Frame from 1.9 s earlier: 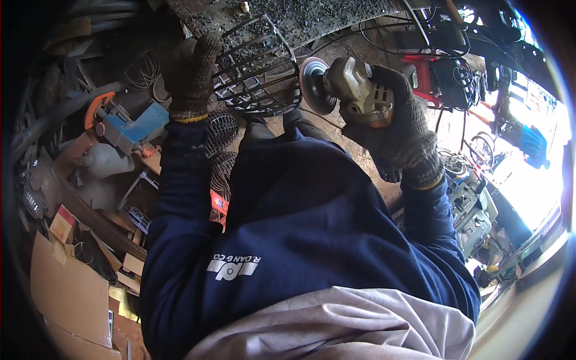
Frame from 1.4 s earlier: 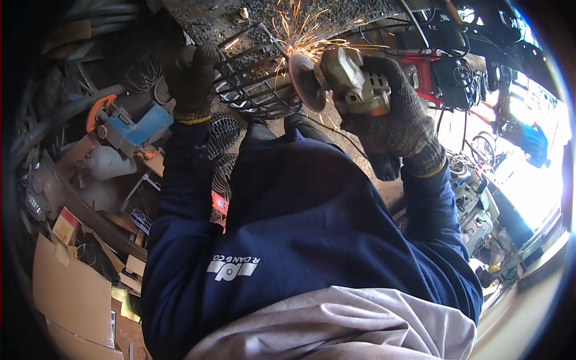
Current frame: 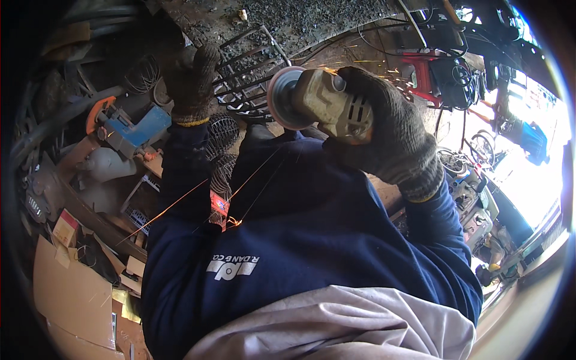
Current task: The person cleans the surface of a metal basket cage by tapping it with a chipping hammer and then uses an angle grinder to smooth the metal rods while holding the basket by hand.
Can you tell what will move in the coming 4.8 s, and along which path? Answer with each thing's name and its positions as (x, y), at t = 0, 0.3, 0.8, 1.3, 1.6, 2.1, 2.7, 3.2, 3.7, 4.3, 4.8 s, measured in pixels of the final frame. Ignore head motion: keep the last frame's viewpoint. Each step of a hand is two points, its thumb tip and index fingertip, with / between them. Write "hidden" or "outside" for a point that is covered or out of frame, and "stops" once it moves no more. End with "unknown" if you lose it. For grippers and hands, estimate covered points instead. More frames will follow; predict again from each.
metal rod basket cage: (252, 74) (254, 73) (253, 75) (255, 74) (254, 74) (256, 73) (251, 74) (249, 73) (249, 74) (229, 98) (218, 106)
angle grinder: (326, 103) (319, 102) (322, 85) (326, 87) (335, 79) (342, 85) (339, 83) (328, 98) (341, 110) (340, 112) (320, 118)
left hand: (211, 53)/(205, 55) (214, 50)/(208, 49) (227, 51)/(219, 30) (227, 52)/(215, 55) (225, 53)/(214, 34) (209, 63)/(205, 58) (203, 70)/(195, 62) (213, 55)/(204, 49) (211, 58)/(203, 49) (171, 83)/(178, 74) (145, 91)/(162, 76)
right hand: (336, 141)/(344, 71) (336, 135)/(337, 68) (339, 124)/(333, 57) (341, 128)/(336, 58) (337, 122)/(352, 53) (339, 127)/(361, 55) (340, 131)/(354, 61) (333, 135)/(346, 71) (332, 148)/(361, 89) (345, 156)/(359, 85) (330, 170)/(336, 84)

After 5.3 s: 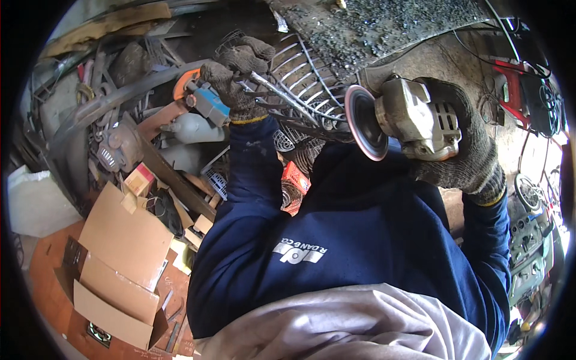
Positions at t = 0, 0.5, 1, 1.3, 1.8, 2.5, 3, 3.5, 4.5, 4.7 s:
metal rod basket cage: (295, 93) (293, 87) (287, 86) (290, 88) (291, 85) (292, 84) (285, 83) (279, 80) (290, 76) (305, 65)
angle grinder: (407, 120) (384, 127) (370, 126) (372, 128) (372, 135) (387, 130) (364, 119) (351, 114) (390, 122) (419, 132)
left hand: (201, 74)/(247, 68) (211, 73)/(241, 68) (201, 72)/(240, 66) (209, 72)/(246, 68) (221, 68)/(240, 67) (192, 73)/(242, 65) (200, 66)/(234, 62) (195, 69)/(234, 69) (217, 52)/(235, 45) (220, 43)/(239, 39)
right hand: (413, 174)/(424, 85) (396, 181)/(396, 88) (389, 174)/(378, 98) (391, 184)/(387, 90) (390, 190)/(388, 94) (400, 181)/(403, 94) (389, 174)/(373, 80) (378, 156)/(365, 74) (402, 172)/(411, 92) (419, 177)/(439, 103)

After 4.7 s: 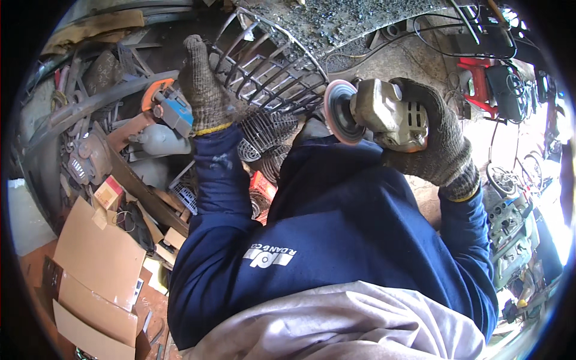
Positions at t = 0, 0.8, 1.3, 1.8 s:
metal rod basket cage: (268, 65) (305, 61) stops
angle grinder: (381, 113) (381, 77) (373, 83) (368, 71)
left hand: (188, 44)/(206, 42) (265, 50)/(261, 54) (260, 53)/(257, 53) (257, 68)/(252, 58)
right hand: (386, 159)/(398, 84) (374, 112)/(401, 60) (373, 118)/(395, 62) (366, 114)/(389, 52)

